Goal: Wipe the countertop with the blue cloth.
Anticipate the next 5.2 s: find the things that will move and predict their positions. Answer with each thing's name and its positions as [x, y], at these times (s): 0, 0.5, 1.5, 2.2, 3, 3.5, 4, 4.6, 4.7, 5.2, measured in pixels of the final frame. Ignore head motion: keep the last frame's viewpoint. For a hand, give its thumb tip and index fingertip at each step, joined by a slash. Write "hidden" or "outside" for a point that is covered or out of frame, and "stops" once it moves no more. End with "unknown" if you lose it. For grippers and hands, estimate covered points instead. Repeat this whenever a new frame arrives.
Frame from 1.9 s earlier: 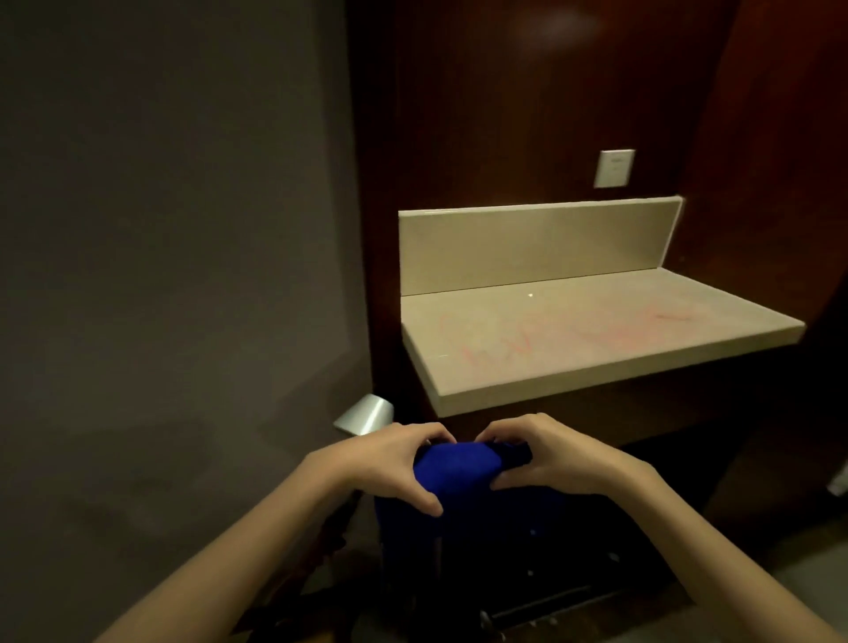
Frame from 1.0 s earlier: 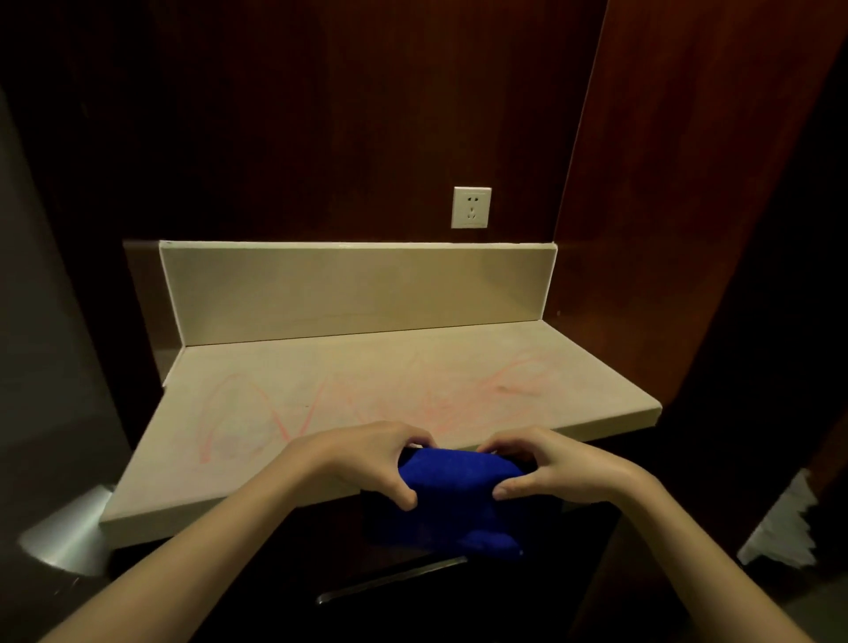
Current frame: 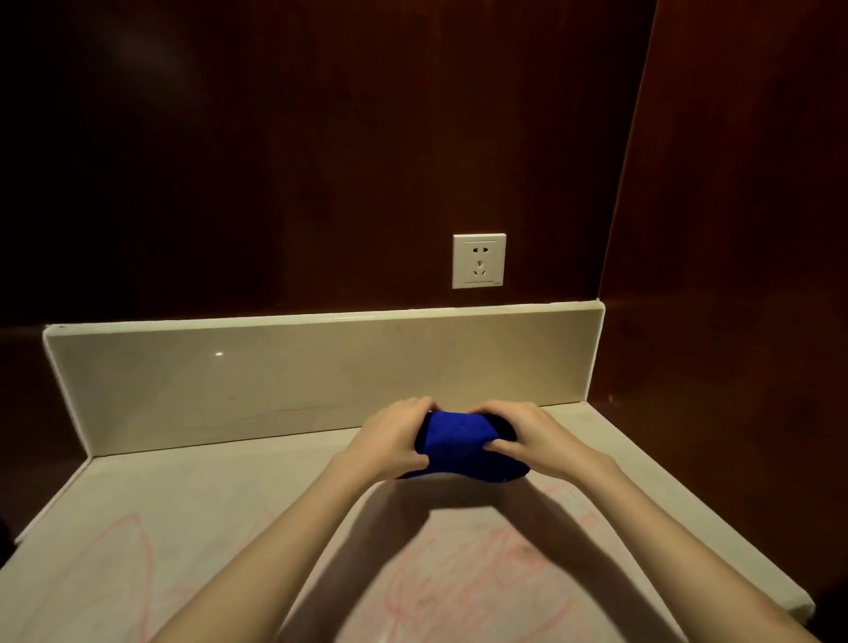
blue cloth: [461, 444] [466, 470] [487, 509] [594, 621] [579, 491] [548, 426] [543, 410] [552, 420] [561, 427] [633, 496]
left hand: [422, 452]/[435, 418] [455, 490]/[445, 446] [478, 527]/[462, 485] outside/[573, 570] [571, 497]/[555, 457] [542, 429]/[528, 405] [538, 410]/[525, 390] [552, 423]/[534, 401] [559, 431]/[540, 408] [637, 506]/[607, 466]
right hand: [485, 443]/[467, 417] [480, 482]/[471, 449] [509, 515]/[490, 473] outside/[594, 575] [598, 491]/[577, 454] [561, 424]/[548, 400] [556, 407]/[543, 389] [568, 422]/[554, 399] [577, 428]/[562, 406] [653, 503]/[636, 468]

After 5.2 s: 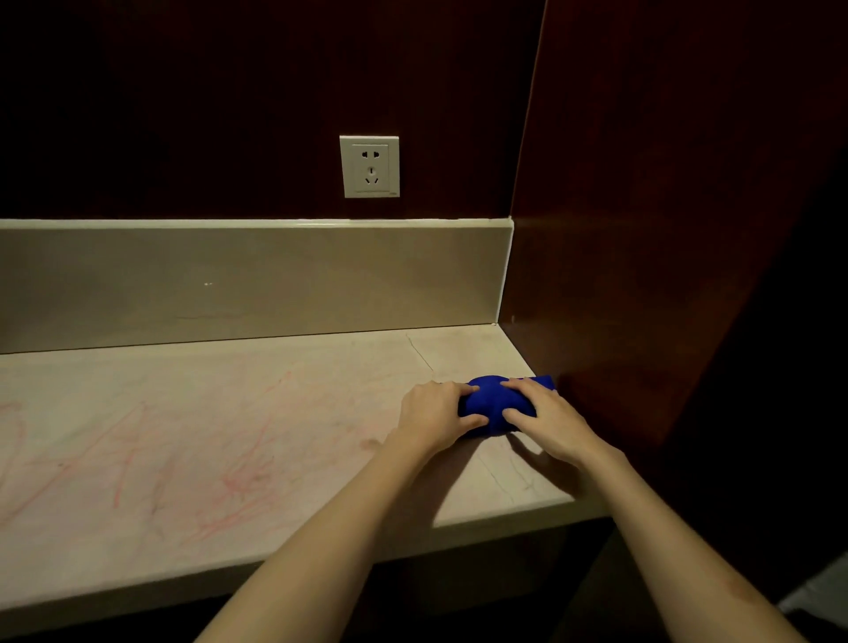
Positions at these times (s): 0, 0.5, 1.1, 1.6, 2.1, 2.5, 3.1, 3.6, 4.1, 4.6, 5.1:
blue cloth: [492, 404] [516, 478] [513, 485] [490, 415] [468, 355] [455, 331] [447, 353] [419, 430] [390, 495] [371, 425] [349, 351]
left hand: [489, 412]/[476, 378] [513, 491]/[498, 438] [507, 492]/[496, 443] [484, 413]/[476, 381] [463, 353]/[458, 332] [449, 329]/[446, 311] [437, 358]/[433, 338] [403, 444]/[404, 408] [371, 513]/[380, 460] [351, 430]/[359, 396] [334, 357]/[339, 336]
right hand: [505, 410]/[503, 381] [530, 485]/[529, 442] [531, 484]/[527, 445] [501, 408]/[501, 380] [479, 349]/[479, 330] [466, 323]/[466, 310] [456, 350]/[456, 329] [429, 441]/[433, 395] [402, 508]/[410, 449] [380, 425]/[386, 385] [358, 350]/[363, 325]

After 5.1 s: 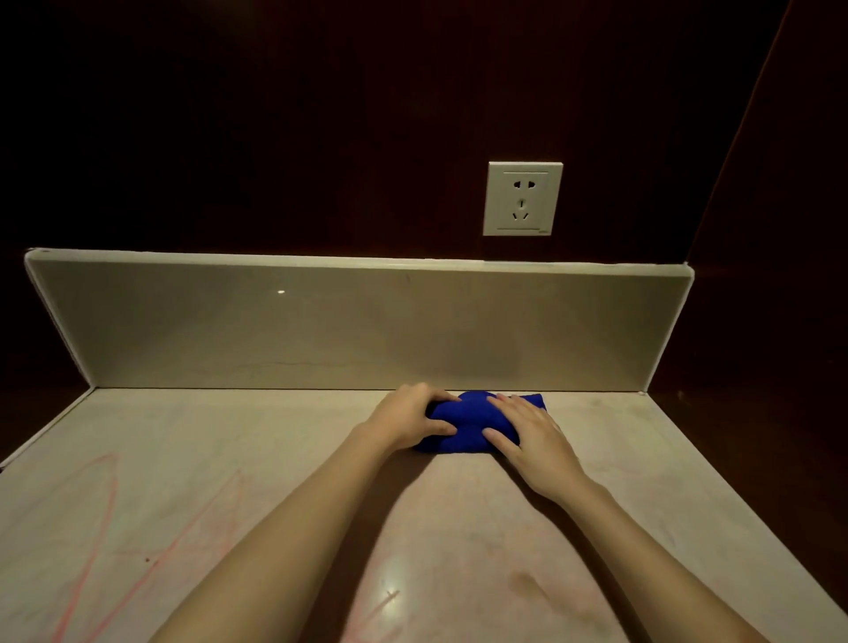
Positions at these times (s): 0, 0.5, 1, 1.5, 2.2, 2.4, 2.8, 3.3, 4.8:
blue cloth: [472, 422] [460, 399] [447, 453] [432, 616] outside [401, 594] [385, 473] [381, 401] outside
left hand: [455, 429]/[457, 398] [447, 406]/[447, 378] [427, 465]/[431, 428] [396, 642]/[409, 566] outside/[392, 599] [366, 610]/[383, 544] [357, 482]/[372, 446] [359, 408]/[366, 380] outside
right hand: [485, 423]/[488, 389] [473, 400]/[476, 372] [465, 459]/[471, 419] outside/[461, 559] outside/[442, 596] [429, 611]/[428, 535] [408, 478]/[406, 433] [397, 402]/[398, 373] outside

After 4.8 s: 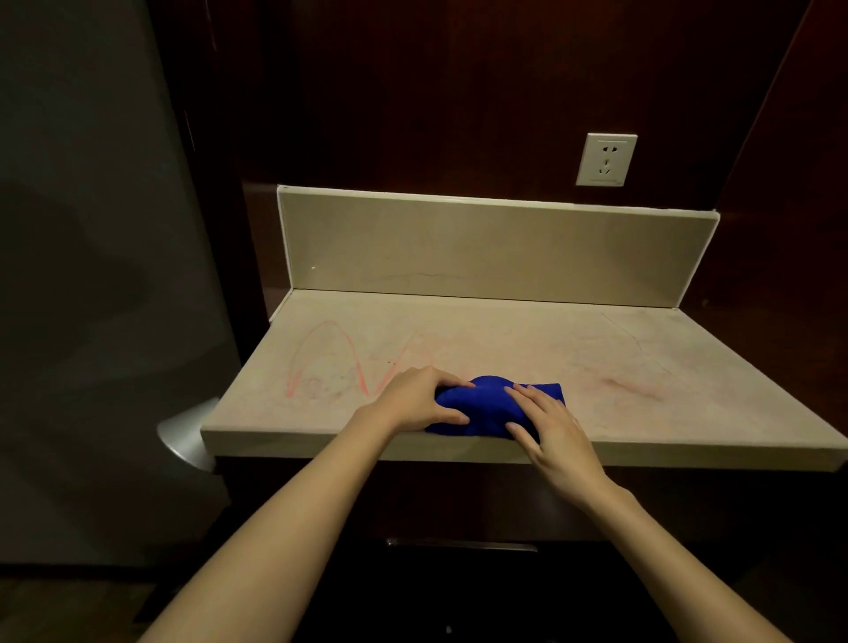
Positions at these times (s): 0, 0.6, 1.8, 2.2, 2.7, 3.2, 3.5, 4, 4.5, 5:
blue cloth: [489, 407] [480, 391] [443, 297] [440, 301] [427, 334] [415, 398] [416, 413] [412, 396] [400, 358] [386, 316]
left hand: [468, 418]/[473, 383] [460, 397]/[467, 370] [430, 300]/[433, 285] [428, 303]/[430, 289] [409, 340]/[415, 325] [397, 405]/[404, 384] [395, 423]/[404, 397] [392, 401]/[401, 381] [382, 358]/[389, 344] [370, 319]/[377, 307]
right hand: [507, 419]/[507, 379] [499, 396]/[498, 364] [455, 295]/[455, 281] [454, 300]/[454, 285] [442, 337]/[442, 317] [434, 401]/[433, 370] [436, 421]/[435, 385] [431, 398]/[430, 369] [415, 355]/[415, 333] [397, 313]/[399, 296]

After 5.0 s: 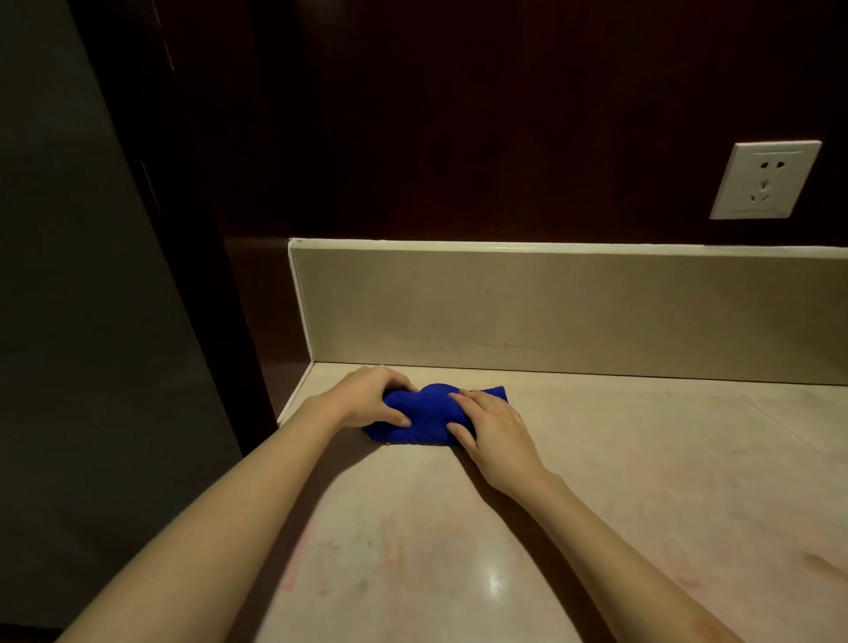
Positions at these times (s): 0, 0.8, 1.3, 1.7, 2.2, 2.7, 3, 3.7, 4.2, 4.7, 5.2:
blue cloth: [432, 415] [420, 376] [386, 439] [348, 537] [312, 617] [338, 525] [350, 463] [360, 381] [360, 372] [343, 417] [293, 541]
left hand: [410, 421]/[420, 400] [400, 382]/[407, 361] [363, 449]/[375, 419] [315, 549]/[338, 501] [273, 633]/[309, 565] [309, 528]/[335, 486] [325, 468]/[345, 438] [337, 385]/[351, 361] [339, 379]/[354, 354] [318, 428]/[333, 401] [257, 555]/[287, 505]
right hand: [448, 415]/[449, 385] [433, 376]/[436, 352] [403, 448]/[409, 411] [366, 553]/[379, 494] outside/[354, 560] [356, 532]/[369, 479] [365, 468]/[374, 427] [368, 379]/[376, 356] [371, 374]/[377, 350] [354, 425]/[363, 393] [308, 553]/[325, 494]

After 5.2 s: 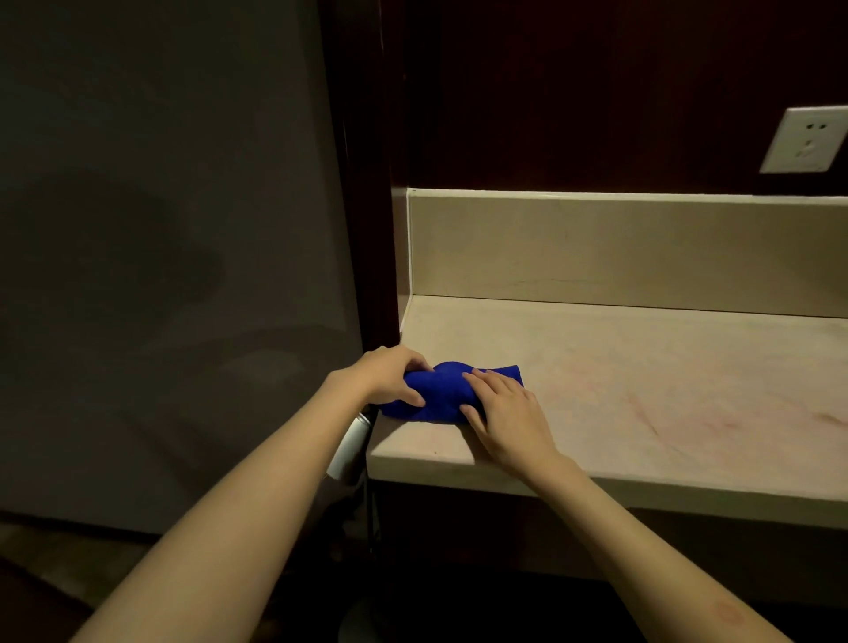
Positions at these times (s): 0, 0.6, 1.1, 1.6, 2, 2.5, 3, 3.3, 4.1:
blue cloth: [445, 394] [449, 456] [455, 437] [477, 387] [484, 341] [477, 304] [476, 301] [475, 303] [468, 367]
left hand: [424, 399]/[434, 374] [419, 466]/[436, 430] [431, 441]/[442, 413] [455, 389]/[461, 368] [465, 343]/[470, 326] [459, 306]/[465, 292] [458, 305]/[465, 292] [456, 307]/[464, 294] [448, 374]/[457, 357]
right hand: [461, 397]/[464, 365] [468, 471]/[469, 421] [475, 445]/[475, 403] [494, 389]/[492, 358] [498, 340]/[497, 317] [489, 301]/[488, 285] [487, 299]/[486, 283] [488, 301]/[487, 284] [483, 374]/[483, 344]

